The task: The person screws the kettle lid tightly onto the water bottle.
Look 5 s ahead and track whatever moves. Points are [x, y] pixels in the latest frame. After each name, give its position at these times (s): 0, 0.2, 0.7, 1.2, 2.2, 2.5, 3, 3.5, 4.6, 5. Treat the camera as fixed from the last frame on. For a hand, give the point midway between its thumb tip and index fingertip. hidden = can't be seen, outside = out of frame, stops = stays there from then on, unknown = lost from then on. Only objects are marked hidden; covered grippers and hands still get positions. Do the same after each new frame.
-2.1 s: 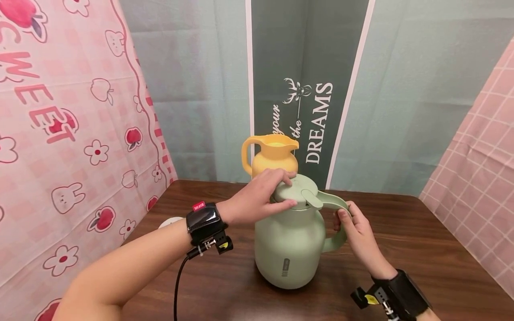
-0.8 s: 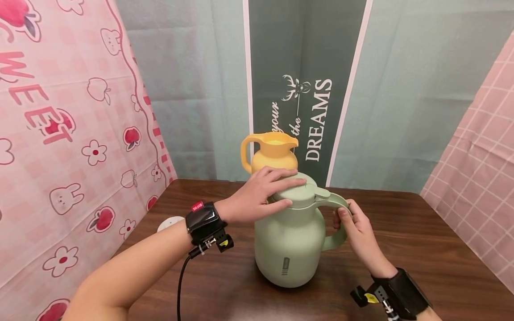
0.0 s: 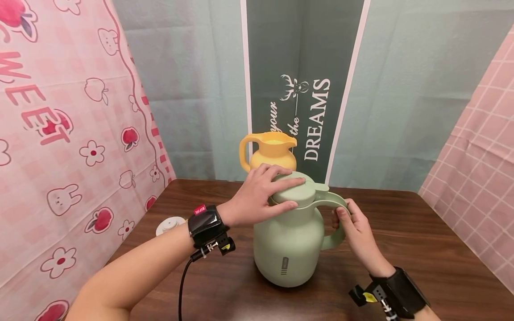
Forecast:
green thermos jug: [288, 243] [288, 243] [288, 244] [288, 243] [288, 242] [290, 242] [299, 235] [309, 227] [326, 212] [330, 206]
green thermos lid: [293, 189] [293, 189] [293, 189] [293, 187] [293, 187] [294, 185] [305, 181] [316, 177] [334, 164] [339, 159]
left hand: [306, 195] [306, 194] [307, 194] [294, 189] [269, 245] [271, 242] [281, 237] [292, 231] [308, 214] [313, 211]
right hand: [344, 212] [344, 212] [344, 212] [343, 215] [317, 263] [316, 262] [323, 254] [326, 247] [343, 230] [348, 225]

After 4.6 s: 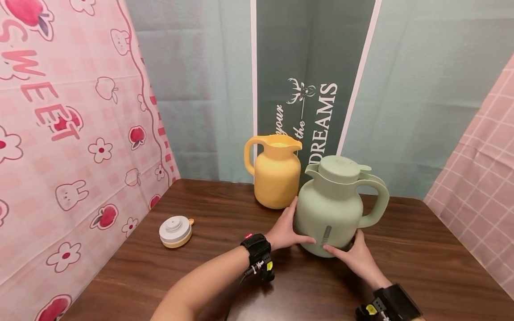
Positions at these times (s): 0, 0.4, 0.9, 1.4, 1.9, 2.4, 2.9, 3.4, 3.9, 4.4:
green thermos jug: [330, 216] [334, 211] [338, 204] [337, 198] [334, 189] [332, 184] stops
green thermos lid: [340, 168] [345, 163] [349, 158] [348, 154] [344, 147] [341, 143] stops
left hand: [312, 218] [317, 215] [323, 214] [324, 217] [324, 211] [327, 209] [323, 208] [284, 187] [276, 175] [276, 181]
right hand: [347, 235] [352, 230] [359, 224] [357, 218] [353, 209] [350, 204] [349, 201] [326, 189] [304, 179] [298, 185]

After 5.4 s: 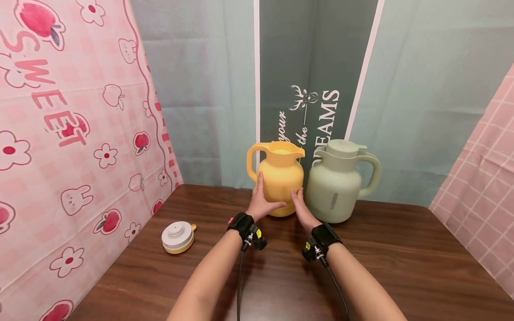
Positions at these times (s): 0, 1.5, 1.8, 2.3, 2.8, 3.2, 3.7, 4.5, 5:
yellow thermos jug: [280, 181] [282, 214] [284, 222] [285, 235] [287, 242] stops
left hand: [277, 188] [276, 224] [275, 234] unknown
right hand: [303, 189] [313, 229] [315, 239] [318, 256] [320, 267] [328, 255] [323, 216] [319, 216] [319, 223]

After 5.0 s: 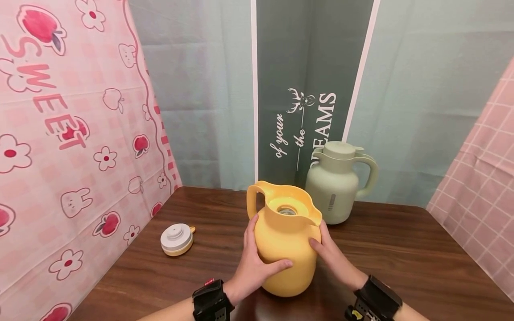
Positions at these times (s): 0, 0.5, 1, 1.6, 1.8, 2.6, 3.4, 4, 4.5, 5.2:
left hand: [277, 237] [276, 236] [273, 234] [272, 231] [270, 229] [283, 248] [282, 242] [278, 242] [272, 237] [270, 235]
right hand: [316, 224] [318, 238] [317, 247] [318, 253] [325, 240] [313, 224] [314, 233] [316, 243] [316, 251] [332, 222]

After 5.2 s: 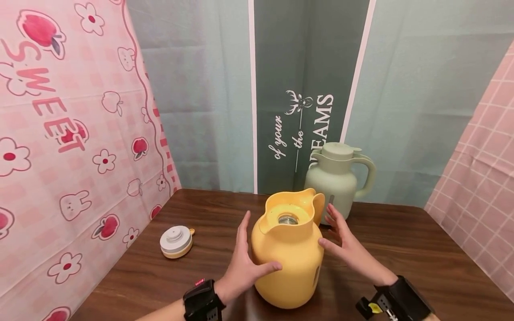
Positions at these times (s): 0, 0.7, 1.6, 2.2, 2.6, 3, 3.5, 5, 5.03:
yellow thermos jug: [288, 255] [289, 255] [288, 255] [287, 255] [287, 255] [287, 255] [288, 255] [290, 240] [289, 240]
left hand: [269, 236] [278, 256] [276, 247] [273, 245] [269, 243] [270, 254] [272, 249] [272, 230] [271, 230]
right hand: [330, 222] [324, 226] [328, 236] [330, 243] [335, 245] [330, 237] [331, 255] [329, 244] [329, 244]

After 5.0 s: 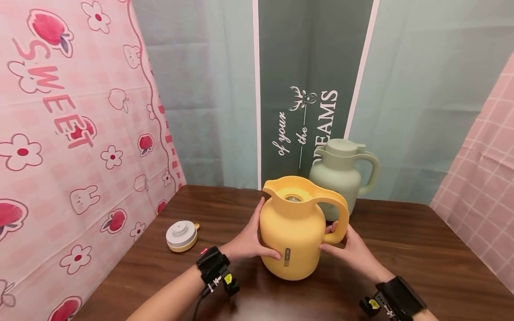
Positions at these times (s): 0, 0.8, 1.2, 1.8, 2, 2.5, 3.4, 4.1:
yellow and white thermos lid: [181, 236] [181, 236] [181, 236] [183, 233] [182, 232] [180, 202] [231, 149] [289, 161]
left hand: [274, 226] [195, 222] [182, 236] [183, 239] [183, 236] [178, 203] [229, 155] [297, 166]

